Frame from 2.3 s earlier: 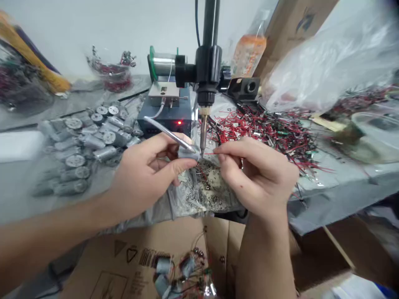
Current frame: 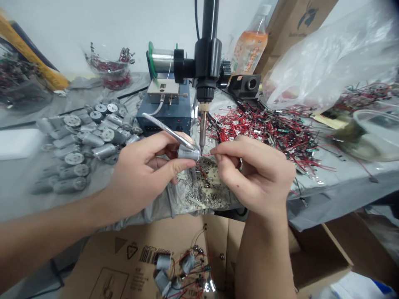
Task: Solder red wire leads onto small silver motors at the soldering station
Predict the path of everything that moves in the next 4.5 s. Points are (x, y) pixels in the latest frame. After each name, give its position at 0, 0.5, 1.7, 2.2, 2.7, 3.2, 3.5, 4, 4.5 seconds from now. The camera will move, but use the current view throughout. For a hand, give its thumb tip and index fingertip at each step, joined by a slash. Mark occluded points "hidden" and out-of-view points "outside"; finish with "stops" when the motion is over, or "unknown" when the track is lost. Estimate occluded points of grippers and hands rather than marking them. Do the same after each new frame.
small silver motor: (188, 153) (189, 154) (182, 152) (172, 146) (172, 147) (174, 149) (174, 150) (177, 151) (178, 153)
red wire lead: (208, 154) (208, 155) (214, 153) (209, 164) (214, 165) (214, 166) (213, 165) (209, 158) (209, 158)
left hand: (209, 166)/(193, 151) (200, 167)/(194, 153) (191, 163)/(184, 152) (183, 157)/(176, 150) (184, 153)/(176, 148) (181, 154)/(175, 150) (184, 159)/(177, 153) (184, 158)/(178, 154) (184, 158)/(178, 156)
right hand: (221, 153)/(211, 165) (222, 154)/(210, 165) (250, 159)/(241, 155) (268, 168)/(250, 165) (272, 175)/(258, 173) (274, 156)/(263, 158) (275, 143)/(270, 144) (256, 148)/(244, 152) (270, 148)/(264, 147)

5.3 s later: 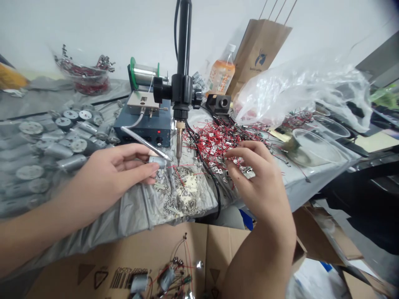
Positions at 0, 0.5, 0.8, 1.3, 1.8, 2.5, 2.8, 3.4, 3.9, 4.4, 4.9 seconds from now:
small silver motor: (158, 162) (162, 165) stops
red wire lead: (187, 168) (191, 173) (194, 174) (192, 175) (191, 173) (188, 172) stops
black and red wire lead: hidden (220, 164) (230, 145) (244, 178) (196, 161) (192, 162) (191, 164) stops
left hand: (163, 167)/(157, 166) (163, 173)/(160, 164) (171, 181)/(162, 165) (175, 179)/(164, 163) (176, 180)/(164, 160) (177, 182)/(163, 160) (178, 182)/(164, 159) (178, 183)/(166, 161) (177, 178)/(168, 161) (178, 182)/(166, 159) (178, 184)/(167, 159)
right hand: (229, 159)/(221, 159) (221, 163)/(213, 166) (234, 149)/(228, 147) (259, 150)/(266, 145) (200, 161)/(196, 164) (198, 161)/(193, 166) (195, 164)/(189, 170) stops

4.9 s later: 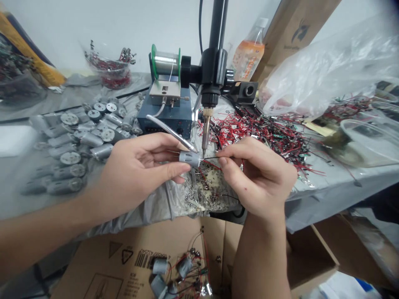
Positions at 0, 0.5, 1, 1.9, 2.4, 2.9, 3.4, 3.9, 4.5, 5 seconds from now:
black and red wire lead: (214, 157) (215, 156) (215, 156) (214, 156) (213, 157) (214, 156) (230, 151) (217, 152) (216, 154) (215, 155)
left hand: (203, 178)/(192, 151) (201, 176)/(190, 152) (200, 172)/(191, 152) (202, 172)/(193, 150) (203, 170)/(192, 151) (204, 171)/(192, 151) (200, 169)/(188, 149) (204, 171)/(194, 147) stops
right hand: (219, 157)/(216, 165) (221, 156)/(216, 162) (220, 156)/(215, 162) (219, 157)/(213, 164) (218, 157)/(214, 164) (220, 157)/(215, 165) (231, 152)/(229, 161) (223, 153)/(219, 158) (221, 155)/(216, 160) (220, 155)/(214, 161)

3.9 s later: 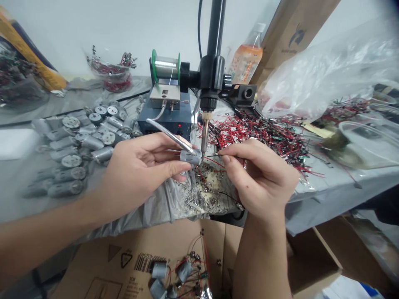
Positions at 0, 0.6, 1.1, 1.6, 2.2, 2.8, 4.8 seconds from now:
small silver motor: (191, 157) (191, 157) (190, 157) (189, 158) (188, 159) (189, 159) (181, 264)
left hand: (204, 173)/(194, 150) (205, 175)/(196, 149) (204, 173)/(194, 150) (200, 171)/(193, 150) (199, 172)/(191, 154) (199, 176)/(190, 154) (138, 184)/(149, 183)
right hand: (222, 155)/(218, 160) (221, 157)/(215, 162) (220, 157)/(214, 164) (220, 158)/(213, 164) (219, 160)/(213, 167) (219, 161)/(212, 168) unknown

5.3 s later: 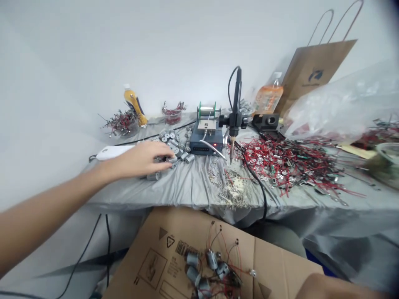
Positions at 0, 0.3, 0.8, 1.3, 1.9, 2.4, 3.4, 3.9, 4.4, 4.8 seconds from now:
small silver motor: hidden hidden hidden hidden (168, 149) (211, 176) (220, 172) (223, 169) (221, 168) (220, 168)
red wire lead: hidden hidden hidden hidden (276, 157) (267, 152) (243, 163) (242, 163) (240, 166) (239, 166)
left hand: (172, 162)/(172, 160) (177, 161)/(183, 146) (178, 156)/(174, 155) (170, 154)/(171, 148) (174, 159)/(174, 143) (215, 179)/(209, 173) (224, 179)/(220, 173) (228, 177)/(224, 169) (225, 172)/(219, 167) (223, 174)/(219, 167)

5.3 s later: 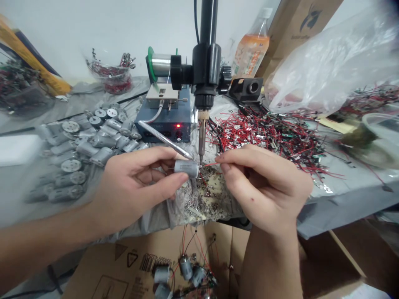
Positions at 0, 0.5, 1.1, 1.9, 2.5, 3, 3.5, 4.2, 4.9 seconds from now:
small silver motor: (186, 168) (186, 168) (186, 167) (186, 166) (185, 166) (187, 161) stops
left hand: (190, 176)/(187, 166) (189, 175)/(186, 165) (188, 178)/(188, 165) (188, 177)/(188, 164) (187, 176)/(184, 164) (192, 172)/(188, 159) stops

